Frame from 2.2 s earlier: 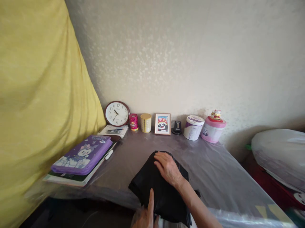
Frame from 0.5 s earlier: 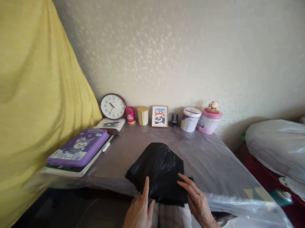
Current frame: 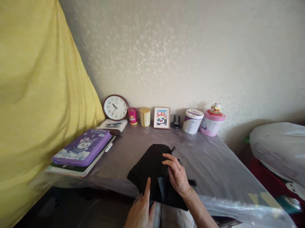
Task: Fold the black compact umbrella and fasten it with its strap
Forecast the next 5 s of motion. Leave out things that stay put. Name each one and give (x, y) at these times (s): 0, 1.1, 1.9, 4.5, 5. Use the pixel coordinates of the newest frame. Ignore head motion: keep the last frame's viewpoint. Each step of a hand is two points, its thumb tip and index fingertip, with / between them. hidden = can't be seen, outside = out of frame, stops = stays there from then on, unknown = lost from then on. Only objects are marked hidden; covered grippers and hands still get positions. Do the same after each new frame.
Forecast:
right hand: (169, 167)/(163, 164) (146, 160)/(143, 161) (152, 168)/(149, 167) (179, 157)/(178, 162) (167, 162)/(163, 159)

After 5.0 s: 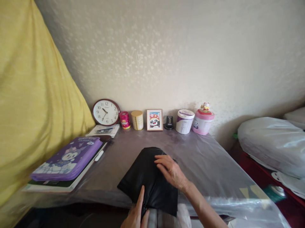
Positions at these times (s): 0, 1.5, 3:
left hand: (143, 209)/(141, 189) (142, 207)/(141, 187) (149, 213)/(142, 191)
right hand: (160, 165)/(155, 163) (183, 195)/(175, 189) (141, 164)/(138, 165)

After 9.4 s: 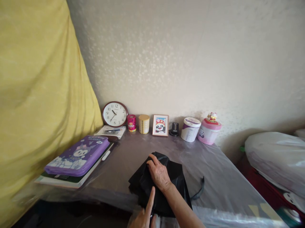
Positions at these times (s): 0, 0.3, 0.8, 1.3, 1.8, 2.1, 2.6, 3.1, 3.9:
right hand: (150, 165)/(147, 164) (150, 165)/(147, 164) (152, 172)/(149, 171) (163, 160)/(161, 155) (152, 166)/(150, 161) (152, 174)/(150, 168) (188, 176)/(183, 173) (186, 183)/(183, 176) (179, 177)/(181, 174)

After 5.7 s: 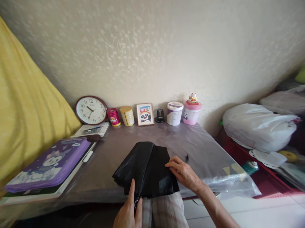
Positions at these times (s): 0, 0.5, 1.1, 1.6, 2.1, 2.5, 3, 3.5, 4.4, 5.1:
left hand: (137, 197)/(131, 182) (137, 198)/(131, 182) (137, 198)/(132, 181) (137, 197)/(132, 181) (137, 198)/(132, 181) (137, 197)/(132, 180) (140, 198)/(136, 182) (139, 198)/(136, 179) (138, 199)/(138, 181) (139, 201)/(136, 183)
right hand: (172, 167)/(166, 167) (176, 183)/(174, 178) (175, 192)/(172, 187) (182, 183)/(176, 176) (170, 173)/(164, 173) (149, 158)/(145, 157) (132, 156)/(129, 156) (128, 159)/(127, 159) (136, 167)/(134, 167) (129, 170)/(127, 168)

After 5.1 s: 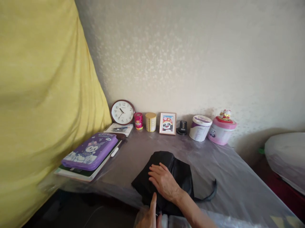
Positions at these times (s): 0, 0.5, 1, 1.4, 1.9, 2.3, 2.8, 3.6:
right hand: (150, 178)/(148, 175) (159, 170)/(156, 167) (165, 163)/(161, 160) (196, 170)/(191, 167) (197, 194)/(188, 188) (197, 201)/(191, 200) (198, 203)/(191, 203) (186, 178)/(181, 177)

